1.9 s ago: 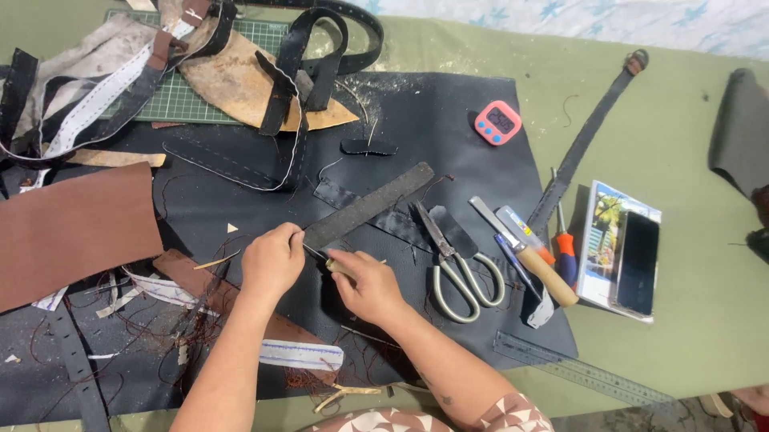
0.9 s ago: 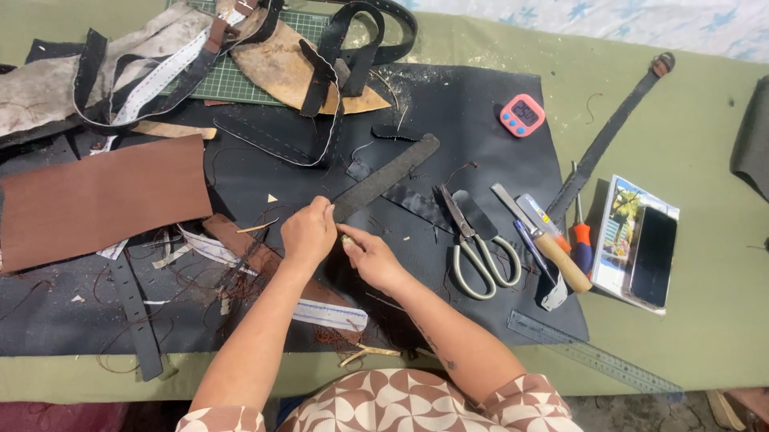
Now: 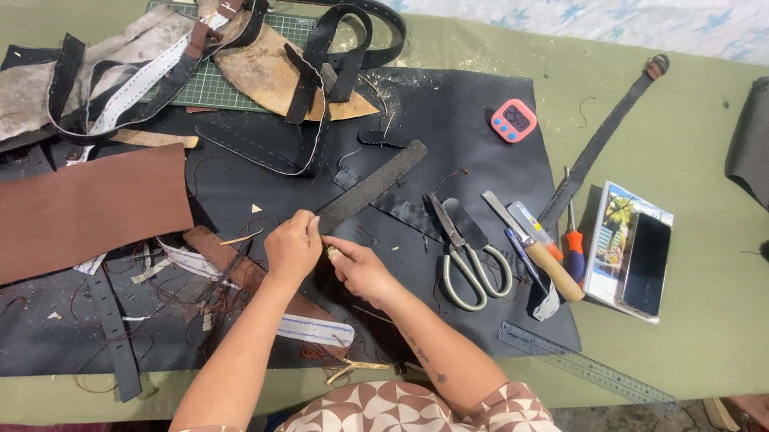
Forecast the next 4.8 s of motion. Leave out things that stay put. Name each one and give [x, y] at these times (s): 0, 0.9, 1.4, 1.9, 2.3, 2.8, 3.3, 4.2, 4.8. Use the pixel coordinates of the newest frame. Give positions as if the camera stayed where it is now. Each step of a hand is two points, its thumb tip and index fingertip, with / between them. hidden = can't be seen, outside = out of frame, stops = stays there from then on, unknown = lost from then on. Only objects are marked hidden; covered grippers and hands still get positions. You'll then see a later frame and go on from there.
wooden-handled awl: [333, 252] [333, 253] [329, 250] [369, 234] stops
short leather strip, dark grey with a brown side: [367, 192] [366, 191] [365, 191] [385, 183] [390, 185] [391, 186] [387, 192] stops
left hand: [316, 219]/[313, 225] [314, 219]/[311, 225] [317, 222]/[314, 230] [300, 209]/[299, 205] [351, 222]/[355, 206] [351, 227]/[352, 215] [351, 230]/[358, 222] [323, 221]/[336, 216] [325, 216]/[325, 202]
right hand: [335, 255]/[327, 239] [331, 256]/[323, 241] [330, 249]/[321, 232] [363, 242]/[360, 226] [366, 242]/[361, 227] [367, 249]/[363, 236] [362, 251]/[359, 241] [360, 244]/[358, 236] [364, 242]/[361, 238]

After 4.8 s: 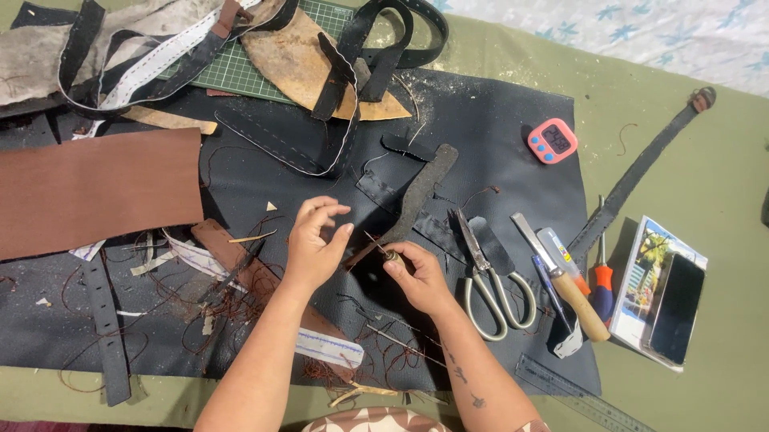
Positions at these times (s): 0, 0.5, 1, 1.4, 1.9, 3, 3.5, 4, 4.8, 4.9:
left hand: [347, 226]/[348, 211] [370, 245]/[378, 242] [355, 239]/[365, 241] [349, 232]/[362, 230] [363, 242]/[371, 226] [358, 238]/[368, 246] [365, 239]/[373, 248] [365, 235]/[371, 241] stops

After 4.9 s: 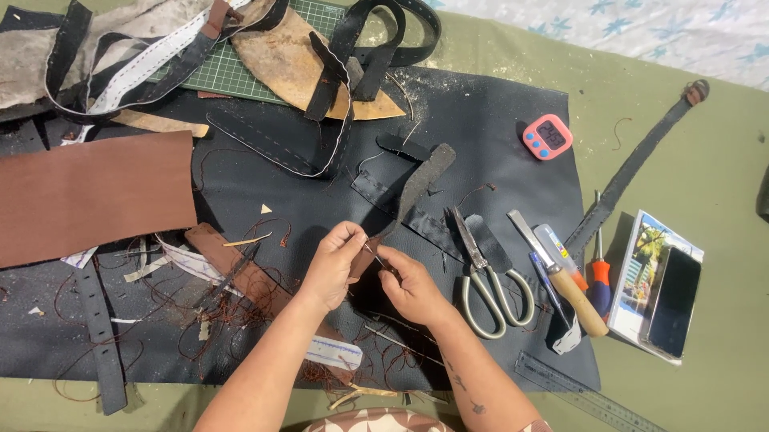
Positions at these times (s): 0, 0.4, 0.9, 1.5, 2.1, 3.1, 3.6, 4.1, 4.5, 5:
short leather strip, dark grey with a brown side: [404, 206] [401, 200] [400, 194] [405, 194] [414, 189] [410, 208] [410, 210] [420, 221] [417, 221] [407, 213]
left hand: [363, 236]/[364, 240] [354, 229]/[359, 232] [352, 227]/[351, 232] [359, 231]/[359, 235] [323, 222]/[329, 211] [365, 234]/[363, 227] [366, 234]/[364, 235] [367, 242]/[369, 241] [363, 238]/[367, 244] [344, 229]/[353, 235]

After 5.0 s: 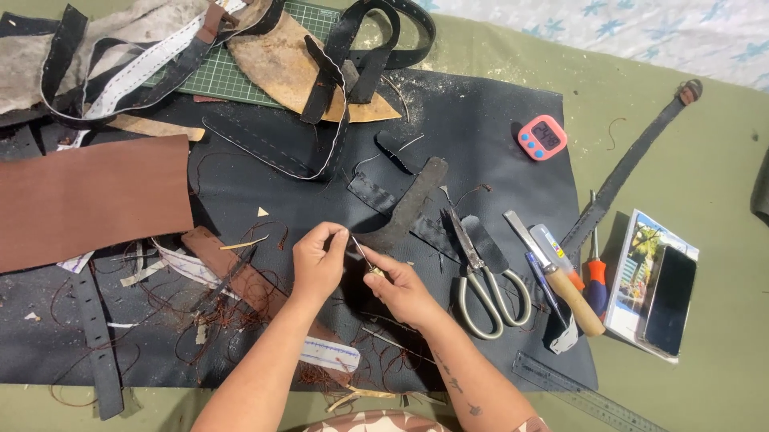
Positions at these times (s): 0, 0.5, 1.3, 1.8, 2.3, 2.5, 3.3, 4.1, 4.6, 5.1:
wooden-handled awl: [373, 269] [366, 265] [372, 266] [372, 268] [379, 262] [374, 259] [375, 257] [390, 258] [401, 266] [411, 262]
left hand: [341, 230]/[349, 236] [338, 230]/[343, 235] [341, 229]/[347, 233] [345, 231]/[348, 239] [350, 230]/[355, 227] [347, 229]/[352, 224] [347, 229]/[350, 226] [347, 231]/[352, 230] [367, 247]/[377, 248] [371, 261]/[380, 230]
right hand: [367, 276]/[362, 247] [367, 277]/[362, 247] [373, 275]/[366, 248] [376, 275]/[365, 249] [366, 274]/[374, 253] [376, 262]/[373, 251] [375, 260]/[373, 249] [394, 253]/[383, 246] [362, 273]/[386, 236] [387, 253]/[387, 253]

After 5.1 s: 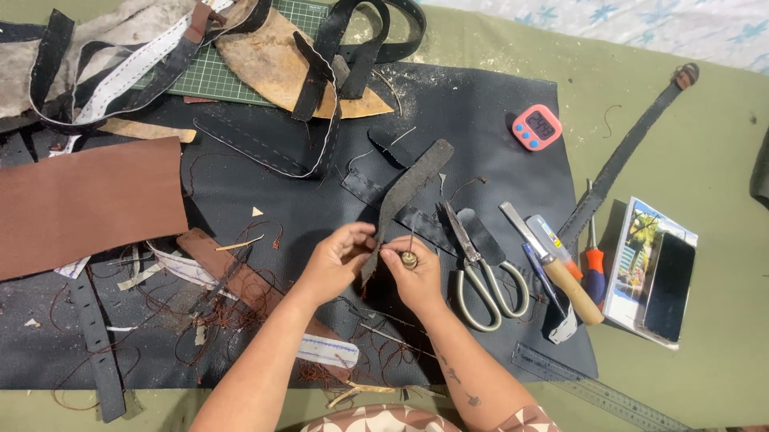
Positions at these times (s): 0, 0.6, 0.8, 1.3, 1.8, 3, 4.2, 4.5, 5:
wooden-handled awl: [408, 258] [423, 254] [405, 262] [416, 262] [410, 264] [422, 259] [400, 271] [399, 272] [403, 267]
short leather strip, dark grey with a brown side: [390, 204] [380, 223] [352, 243] [372, 263] [371, 253] [379, 249] stops
left hand: [368, 258]/[376, 227] [353, 243]/[355, 242] [359, 253]/[357, 250] [369, 280]/[368, 263] [360, 257]/[360, 244] [356, 257]/[360, 252] [361, 265]/[365, 266] [359, 269]/[366, 274] [355, 275]/[360, 276]
right hand: [384, 249]/[384, 250] [405, 240]/[404, 242] [383, 258]/[389, 241] [395, 250]/[397, 250] [385, 257]/[392, 251] [398, 250]/[401, 242] [373, 268]/[375, 264] [373, 278]/[376, 274] [377, 274]/[380, 270]

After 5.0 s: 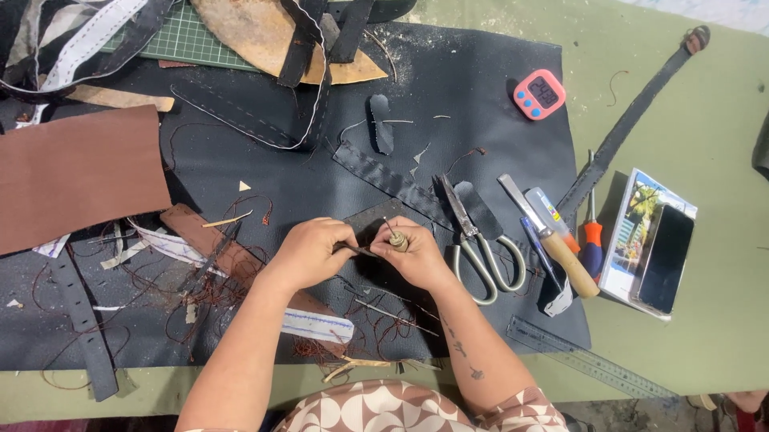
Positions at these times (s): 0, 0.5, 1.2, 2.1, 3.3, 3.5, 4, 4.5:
wooden-handled awl: [398, 241] [405, 235] [409, 232] [410, 233] [409, 236] [414, 231] stops
left hand: [348, 250]/[354, 251] [354, 244]/[360, 245] [372, 244]/[380, 226] [365, 247]/[369, 245] [371, 238]/[373, 241] [360, 238]/[366, 221] [366, 238]/[362, 247] [368, 242]/[381, 238]
right hand: [371, 249]/[374, 245] [375, 241]/[380, 241] [379, 235]/[382, 235] [377, 233]/[379, 235] [377, 235]/[377, 233] [384, 227]/[384, 227] stops

